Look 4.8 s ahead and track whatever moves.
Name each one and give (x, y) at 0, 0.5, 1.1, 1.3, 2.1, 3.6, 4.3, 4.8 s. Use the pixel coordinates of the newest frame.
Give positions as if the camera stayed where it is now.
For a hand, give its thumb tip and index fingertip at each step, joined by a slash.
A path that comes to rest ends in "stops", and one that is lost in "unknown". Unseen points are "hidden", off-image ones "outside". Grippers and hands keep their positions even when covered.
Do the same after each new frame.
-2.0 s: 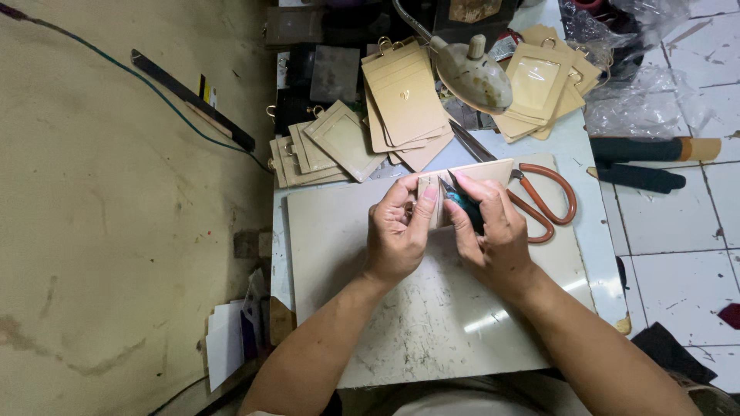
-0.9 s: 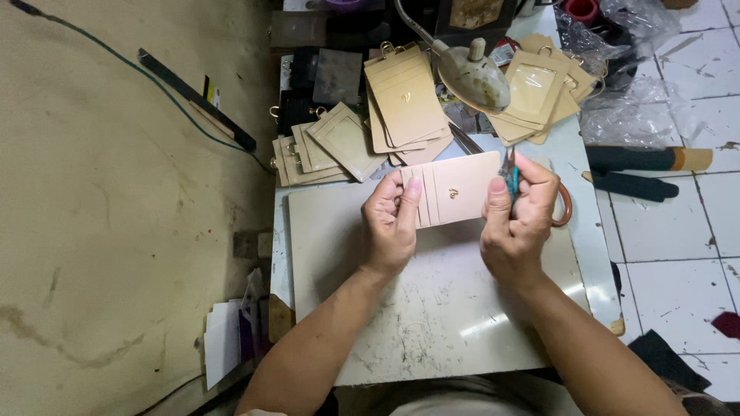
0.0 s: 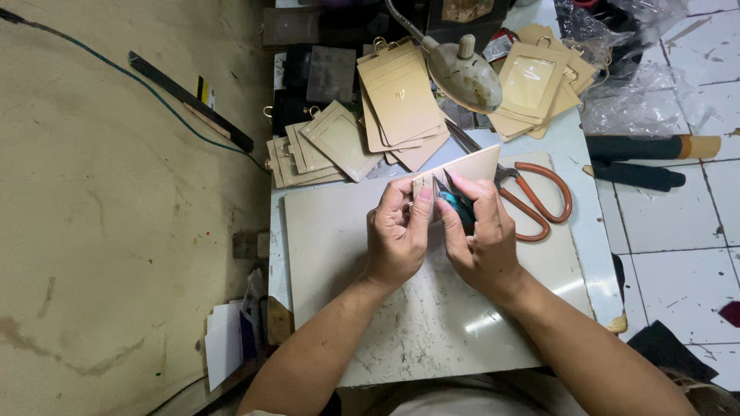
left hand: (427, 190)/(432, 187) (423, 191)/(430, 198) (420, 185)/(425, 172) (423, 187)/(427, 171) (421, 187)/(427, 175) stops

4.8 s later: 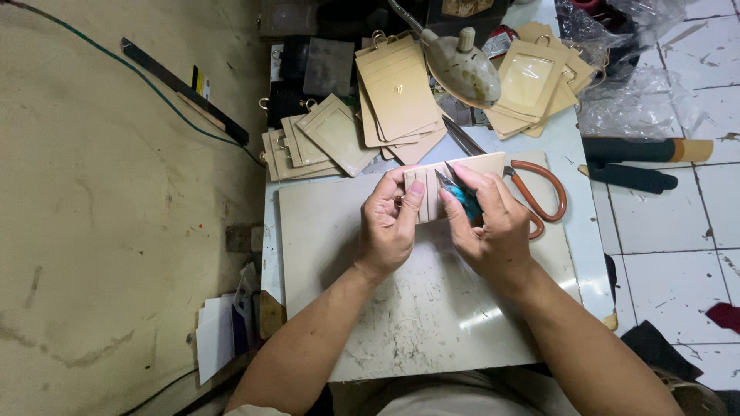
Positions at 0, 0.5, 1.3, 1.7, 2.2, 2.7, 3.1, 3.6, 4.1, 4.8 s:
teal thread snips: (457, 193) (456, 193) (457, 192) (460, 192) (463, 193) (463, 191) (502, 174) (464, 189) (451, 195) (450, 195)
left hand: (421, 184)/(425, 172) (419, 184)/(424, 173) (416, 183)/(421, 170) (416, 183)/(420, 170) (421, 186)/(427, 172) (422, 188)/(426, 174) (409, 177)/(417, 167) (407, 176)/(412, 164) (419, 180)/(419, 169) (419, 181)/(423, 173)
right hand: (441, 191)/(452, 169) (440, 192)/(452, 169) (444, 191)/(455, 167) (447, 191)/(456, 169) (447, 191)/(462, 167) (445, 190)/(460, 167) (488, 169)/(507, 148) (447, 185)/(458, 160) (438, 194)/(448, 172) (439, 194)/(450, 171)

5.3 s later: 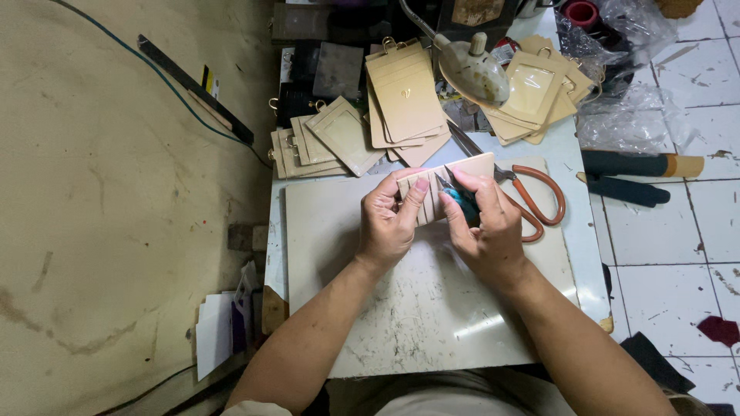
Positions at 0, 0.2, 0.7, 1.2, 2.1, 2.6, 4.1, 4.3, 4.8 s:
right hand: (442, 195)/(453, 173) (455, 190)/(469, 170) (443, 193)/(454, 173) (446, 190)/(459, 171) (449, 191)/(459, 172) (448, 191)/(457, 172) (450, 190)/(461, 171) (453, 186)/(466, 166) (449, 189)/(460, 170)

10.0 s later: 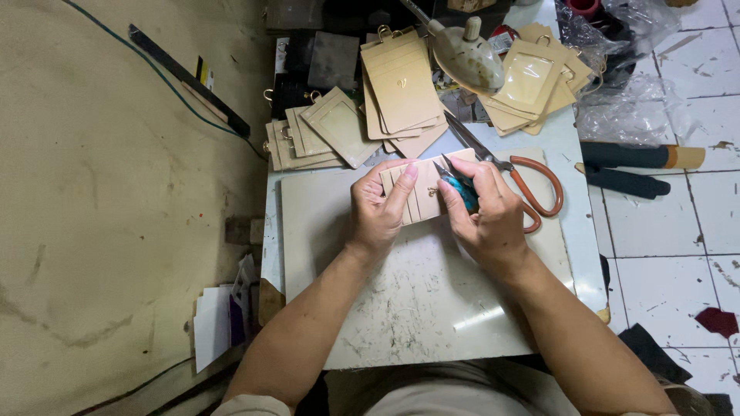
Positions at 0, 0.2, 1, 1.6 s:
teal thread snips: (456, 186) (456, 187) (471, 183) (463, 184)

